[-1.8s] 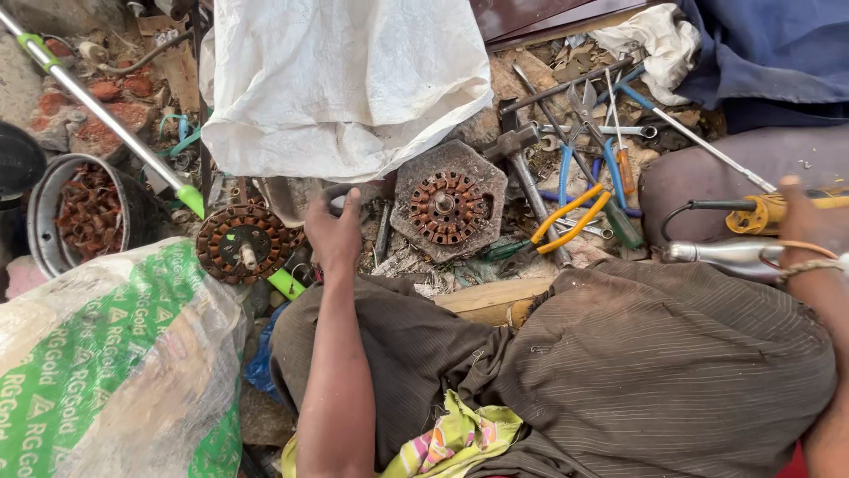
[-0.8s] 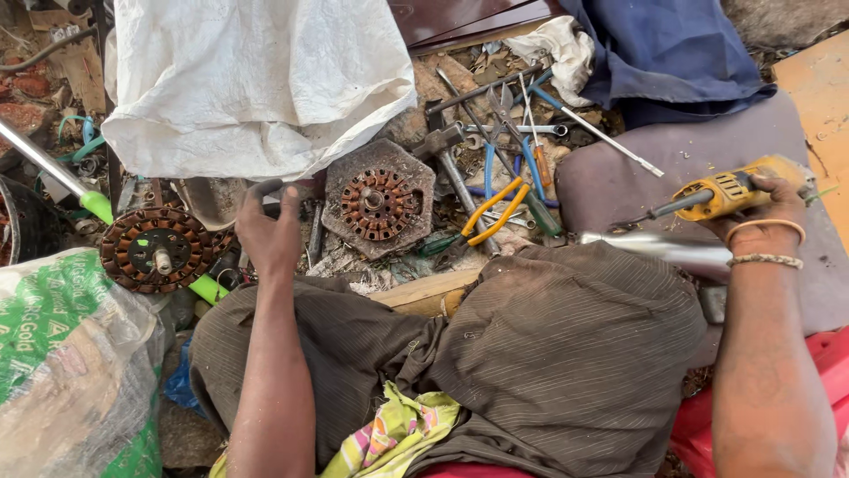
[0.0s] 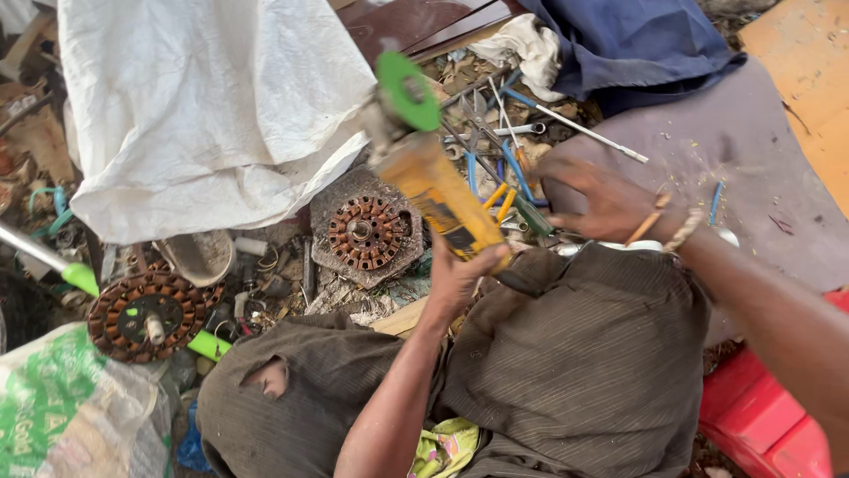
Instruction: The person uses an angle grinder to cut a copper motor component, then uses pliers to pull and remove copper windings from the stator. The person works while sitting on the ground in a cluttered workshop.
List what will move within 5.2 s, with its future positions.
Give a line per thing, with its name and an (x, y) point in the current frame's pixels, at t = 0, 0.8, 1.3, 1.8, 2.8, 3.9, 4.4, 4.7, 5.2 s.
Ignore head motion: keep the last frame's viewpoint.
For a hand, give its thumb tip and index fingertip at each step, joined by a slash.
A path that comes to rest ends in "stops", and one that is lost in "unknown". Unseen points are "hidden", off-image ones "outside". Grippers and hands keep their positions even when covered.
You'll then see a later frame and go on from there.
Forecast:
yellow angle grinder with green disc: (431, 179) (399, 168) (393, 163) (404, 155) (408, 153) (419, 157) (423, 157) (439, 164) (470, 174)
stainless steel bottle: (643, 246) (645, 237) outside (817, 136) (799, 117) (803, 137) (805, 145) hidden hidden
left hand: (504, 251)/(465, 208) (470, 245)/(426, 200) (463, 236)/(407, 191) (466, 235)/(419, 189) (467, 234)/(422, 191) (470, 234)/(428, 195) (472, 236)/(427, 194) (481, 239)/(437, 190) (503, 274)/(478, 207)
right hand: (555, 236)/(536, 184) (627, 251)/(619, 222) (800, 184)/outside (748, 147)/(824, 130) (848, 115)/outside (798, 137)/outside (800, 151)/outside unknown

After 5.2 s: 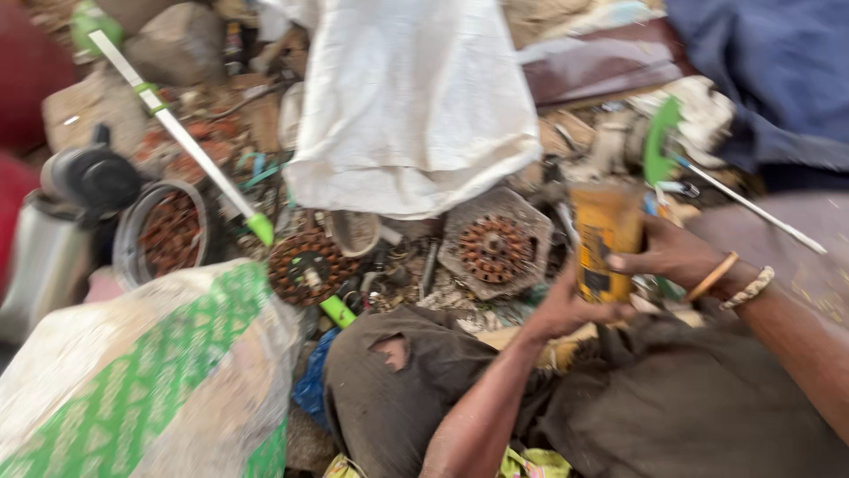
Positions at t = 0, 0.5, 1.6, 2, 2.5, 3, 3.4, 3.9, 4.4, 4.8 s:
yellow angle grinder with green disc: (610, 212) (664, 205) (610, 165) (570, 200) (562, 206) (559, 207) (556, 209) (572, 209) (566, 213) (562, 213)
small copper-wound stator: (494, 248) (494, 248) (494, 248) (478, 235) stops
left hand: (623, 315)/(606, 246) (652, 310)/(618, 218) (515, 285)/(508, 290) (481, 278)/(443, 216) (486, 278)/(439, 213) (486, 276)/(437, 215) (487, 277)/(437, 216) (491, 277)/(445, 210) stops
right hand: (620, 260)/(598, 218) (659, 151)/(624, 143) (591, 206)/(624, 161) (587, 243)/(590, 186) (586, 248)/(588, 196) (579, 249)/(580, 190) (577, 250)/(575, 194) (592, 255)/(592, 191) (584, 256)/(585, 196) (576, 257)/(580, 203)

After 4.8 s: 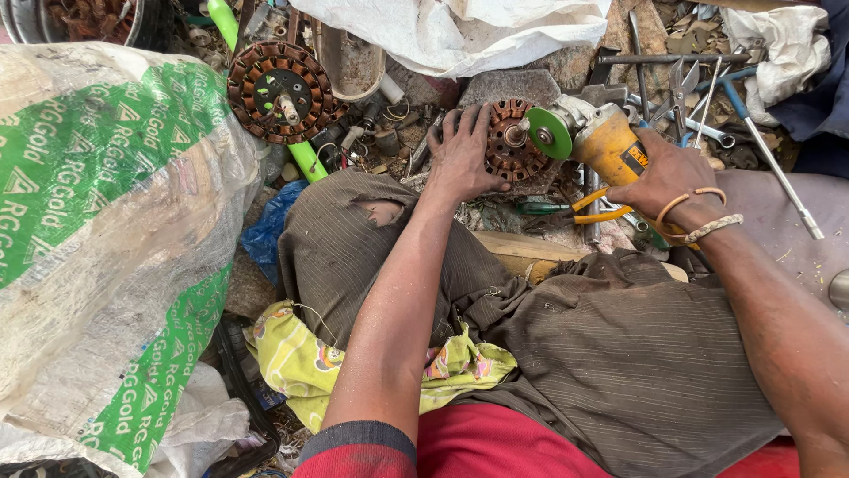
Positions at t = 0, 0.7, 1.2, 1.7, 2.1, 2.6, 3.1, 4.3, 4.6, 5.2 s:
yellow angle grinder with green disc: (612, 146) (670, 137) (807, 143) outside (814, 147) (838, 176) outside (829, 265) stops
small copper-wound stator: (513, 141) (510, 141) (513, 131) (530, 136) (530, 136) (530, 136) (530, 136) (522, 137) (522, 137) (525, 154)
orange-handled screwdriver: hidden hidden (697, 151) (697, 151) (697, 151) (697, 151) (697, 151) (697, 151) (699, 149) (730, 151)
left hand: (506, 195)/(484, 104) (506, 198)/(491, 103) (509, 118)/(481, 117) (743, 227)/(718, 202) (735, 240)/(691, 215) (753, 282)/(735, 241) (522, 148)/(513, 118) (525, 142)/(501, 132) (521, 139)/(504, 128) (531, 162)/(507, 122)
right hand: (607, 198)/(634, 141) (651, 188)/(691, 151) (761, 167)/(793, 153) (801, 159)/(796, 145) (768, 166)/(777, 142) (775, 194)/(816, 189) outside (754, 196)/(780, 187) (683, 192)/(698, 180) (727, 177)/(721, 181)

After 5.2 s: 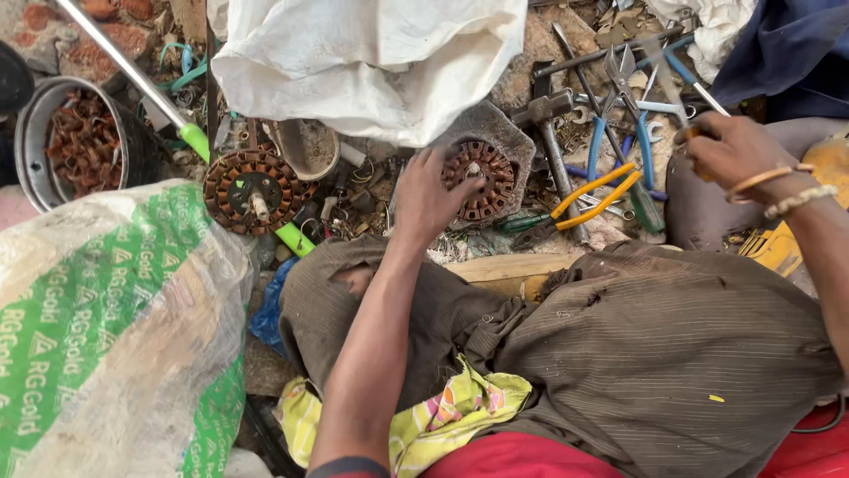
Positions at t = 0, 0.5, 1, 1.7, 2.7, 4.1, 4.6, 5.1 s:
orange-handled screwdriver: (679, 117) (594, 194) (594, 200) (570, 204) (586, 204) (586, 190) (590, 206) (578, 200)
left hand: (481, 187)/(449, 155) (485, 238)/(463, 142) (485, 237)/(449, 145) (492, 232)/(454, 148) (503, 214)/(444, 147) (507, 207)/(446, 143) (498, 220)/(460, 136) (497, 212)/(455, 134)
right hand: (685, 142)/(685, 145) (610, 198)/(615, 184) (608, 213)/(611, 197) (583, 219)/(572, 201) (605, 218)/(600, 199) (602, 210)/(597, 191) (605, 221)/(598, 200) (583, 216)/(573, 198)

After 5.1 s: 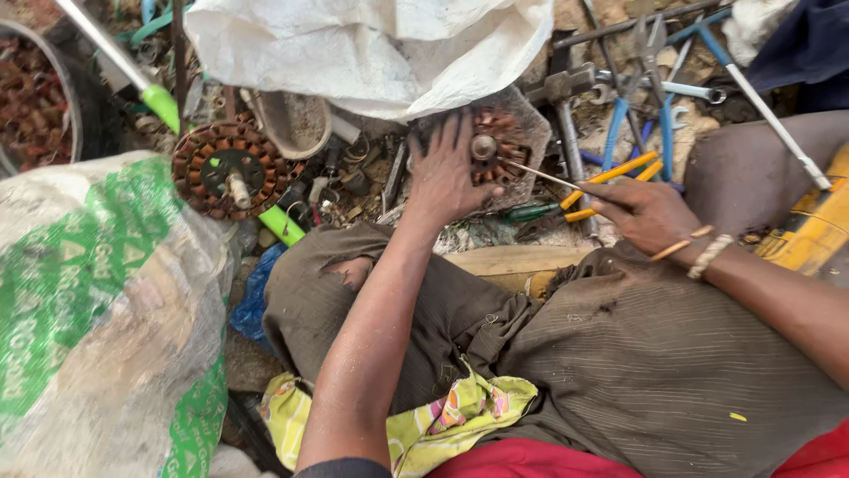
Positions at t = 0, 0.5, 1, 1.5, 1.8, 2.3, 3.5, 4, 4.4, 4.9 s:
orange-handled screwdriver: (590, 191) (596, 176) (600, 185) (601, 185) (593, 182) (601, 188) (589, 187) (595, 181) (579, 161) (599, 197)
left hand: (501, 199)/(462, 111) (491, 205)/(459, 113) (493, 200)/(461, 106) (494, 201)/(462, 108) (497, 203)/(464, 110) (508, 202)/(460, 113) (518, 199)/(472, 115) (521, 200)/(473, 118) (516, 208)/(471, 118) (507, 209)/(473, 107)
right hand: (593, 208)/(582, 187) (605, 188)/(593, 171) (607, 202)/(598, 182) (612, 201)/(602, 181) (596, 198)/(585, 181) (615, 203)/(610, 186) (621, 218)/(589, 178) (618, 200)/(580, 173) (601, 185)/(586, 173) (629, 231)/(603, 192)

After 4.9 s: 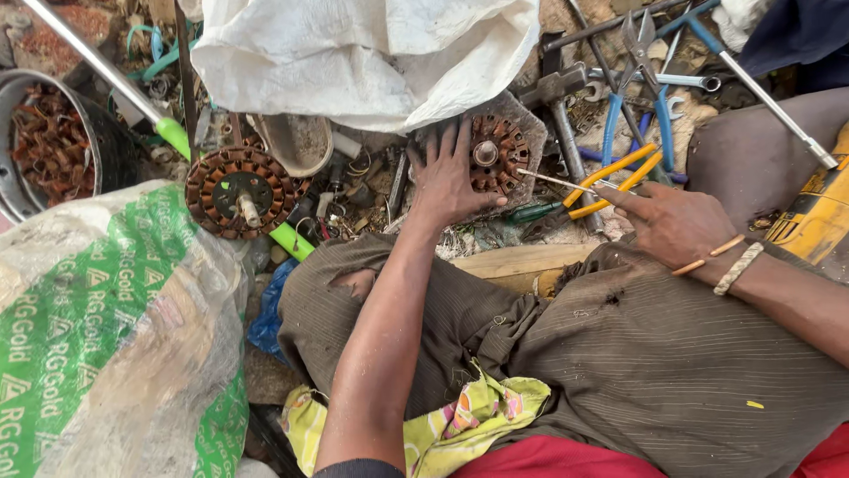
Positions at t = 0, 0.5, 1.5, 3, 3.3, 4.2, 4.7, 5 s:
orange-handled screwdriver: (597, 191) (593, 192) (592, 200) (599, 194) (582, 199) (566, 181) (591, 176) (596, 197)
left hand: (506, 211)/(464, 115) (507, 214)/(466, 119) (507, 205)/(456, 122) (514, 197)/(453, 128) (508, 204)/(457, 121) (515, 210)/(472, 136) (508, 209)/(461, 126) (508, 201)/(459, 118)
right hand: (630, 223)/(600, 186) (602, 211)/(582, 185) (611, 218)/(589, 193) (635, 225)/(585, 187) (609, 223)/(572, 187) (576, 197)/(556, 174) (639, 186)/(596, 161) (640, 226)/(604, 190)

